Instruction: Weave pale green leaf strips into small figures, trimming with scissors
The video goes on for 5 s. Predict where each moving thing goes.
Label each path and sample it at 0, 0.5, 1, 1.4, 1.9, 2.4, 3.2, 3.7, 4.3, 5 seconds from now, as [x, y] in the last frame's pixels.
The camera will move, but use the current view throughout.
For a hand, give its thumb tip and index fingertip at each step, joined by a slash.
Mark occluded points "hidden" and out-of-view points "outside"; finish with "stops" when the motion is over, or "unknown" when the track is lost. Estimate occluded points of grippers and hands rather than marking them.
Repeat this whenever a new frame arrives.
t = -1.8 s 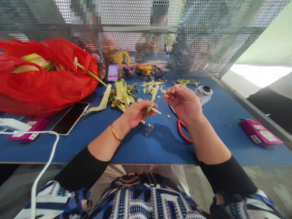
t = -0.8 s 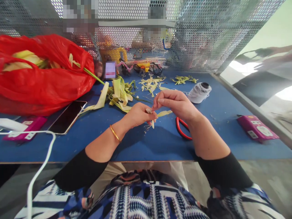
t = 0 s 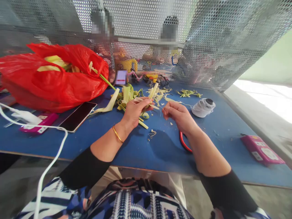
woven pale green leaf figure: [151, 102] [150, 103] [155, 109] [155, 109] [154, 109] [155, 120] [155, 109] [155, 108] [154, 110] [159, 110]
thin white thread: [161, 111] [161, 110] [158, 112] [160, 112] [158, 113] [162, 115] [161, 114] [158, 114] [156, 116] [162, 112]
left hand: [153, 99]/[151, 101] [152, 101]/[151, 102] [159, 106]/[158, 107] [159, 106]/[157, 105] [159, 106]/[155, 107] [162, 118]/[160, 121] [159, 106]/[156, 106] [161, 110]/[155, 109] [155, 111]/[156, 110] [166, 113]/[161, 109]
right hand: [163, 107]/[168, 114] [163, 105]/[162, 105] [156, 111]/[160, 114] [158, 111]/[162, 115] [160, 109]/[163, 115] [163, 112]/[167, 118] [163, 119]/[166, 122] [159, 114]/[163, 118] [157, 118]/[160, 122] [165, 108]/[167, 109]

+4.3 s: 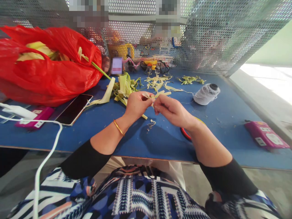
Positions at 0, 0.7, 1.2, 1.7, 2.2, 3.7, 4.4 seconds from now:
woven pale green leaf figure: [153, 99] [158, 98] [150, 98] [162, 105] [152, 95] [157, 116] [157, 117]
thin white thread: [155, 105] [162, 100] [153, 103] [156, 102] [158, 100] [158, 105] [158, 106]
left hand: [154, 100]/[155, 99] [165, 101]/[160, 98] [153, 102]/[154, 101] [167, 111]/[161, 105] [156, 97]/[154, 94] [152, 109]/[155, 110] [148, 116]/[145, 114]
right hand: [156, 107]/[159, 111] [165, 96]/[167, 97] [156, 104]/[158, 109] [162, 101]/[166, 104] [160, 101]/[163, 106] [163, 110]/[161, 113] [162, 111]/[162, 113]

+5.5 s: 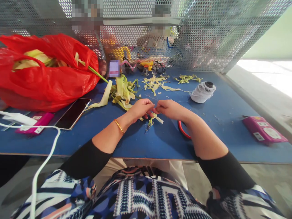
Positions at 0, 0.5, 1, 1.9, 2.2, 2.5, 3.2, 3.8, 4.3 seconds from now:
left hand: [155, 106]/[153, 108] [157, 109]/[157, 110] [162, 110]/[158, 112] [160, 107]/[157, 107] [159, 109]/[156, 107] [154, 109]/[156, 108] [151, 106]/[150, 108] [153, 105]/[153, 106] [149, 103]/[150, 105]
right hand: [158, 110]/[159, 113] [157, 110]/[158, 112] [157, 105]/[157, 107] [160, 111]/[159, 113] [160, 105]/[158, 105] [157, 110]/[152, 108] [154, 110]/[152, 108] [155, 108]/[152, 108] [158, 109]/[158, 111]

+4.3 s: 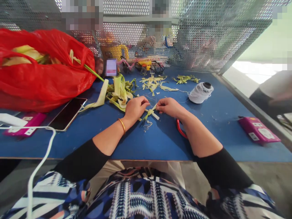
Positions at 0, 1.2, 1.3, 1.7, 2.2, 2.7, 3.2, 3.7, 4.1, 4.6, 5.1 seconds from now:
thin white thread: [153, 106] [151, 108] [150, 107] [150, 108] [152, 100] [152, 103] [152, 103] [153, 102] [153, 101] [152, 103] [155, 103]
left hand: [147, 103]/[148, 105] [147, 104]/[147, 106] [146, 104]/[146, 107] [145, 105]/[146, 108] [150, 101]/[150, 100] [152, 110]/[153, 108] [154, 109]/[152, 111] [154, 104]/[153, 106] [152, 107]/[152, 109] [155, 111]/[153, 114] [155, 110]/[155, 112]
right hand: [157, 110]/[156, 111] [152, 107]/[153, 107] [152, 107]/[154, 108] [153, 108]/[153, 109] [150, 104]/[153, 109] [151, 101]/[154, 106] [151, 101]/[155, 105] [154, 104]/[154, 105] [155, 101]/[154, 100] [152, 99]/[153, 99] [155, 102]/[155, 99]

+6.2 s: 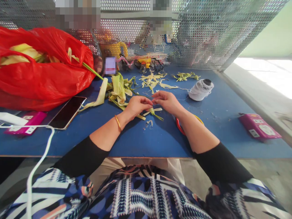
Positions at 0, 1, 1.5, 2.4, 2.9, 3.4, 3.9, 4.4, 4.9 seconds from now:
woven pale green leaf figure: [152, 111] [149, 110] [151, 108] [151, 109] [150, 108] [150, 105] [146, 104] [144, 104] [149, 98]
thin white thread: [153, 102] [149, 100] [152, 101] [152, 101] [152, 105] [150, 101] [149, 98] [150, 95] [156, 93]
left hand: [153, 107]/[152, 106] [146, 102]/[147, 104] [149, 100]/[151, 102] [150, 101]/[152, 102] [146, 101]/[148, 102] [145, 101]/[145, 104] [148, 94]/[145, 99] [151, 94]/[148, 98] [150, 91]/[151, 97]
right hand: [156, 103]/[152, 99] [153, 105]/[147, 103] [153, 105]/[149, 104] [152, 103]/[151, 105] [158, 106]/[156, 107] [154, 101]/[156, 103] [151, 98]/[154, 101] [149, 98]/[150, 96] [156, 90]/[158, 93]

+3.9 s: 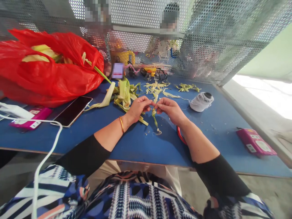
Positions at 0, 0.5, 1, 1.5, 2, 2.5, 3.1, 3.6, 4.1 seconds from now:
woven pale green leaf figure: [154, 110] [153, 110] [157, 106] [156, 107] [150, 107] [146, 104] [145, 101] [144, 99] [146, 103]
red and yellow handled scissors: [180, 131] [180, 131] [180, 131] [180, 131] [180, 131] [182, 122] [174, 121] [166, 121] [162, 118]
thin white thread: [154, 105] [156, 102] [161, 101] [162, 102] [160, 106] [158, 107] [158, 107] hidden hidden
left hand: [153, 101]/[149, 105] [155, 102]/[152, 105] [155, 98]/[155, 104] [159, 108]/[156, 108] [153, 106]/[151, 110] [150, 103]/[146, 107] [147, 100]/[144, 103] [146, 96]/[145, 100] [150, 101]/[147, 104]
right hand: [156, 105]/[157, 108] [154, 105]/[155, 103] [161, 98]/[162, 101] [162, 97]/[164, 100] [165, 98]/[167, 99] [190, 135]/[188, 129] [175, 134]/[175, 118] [160, 130]/[160, 124] [156, 123]/[156, 122]

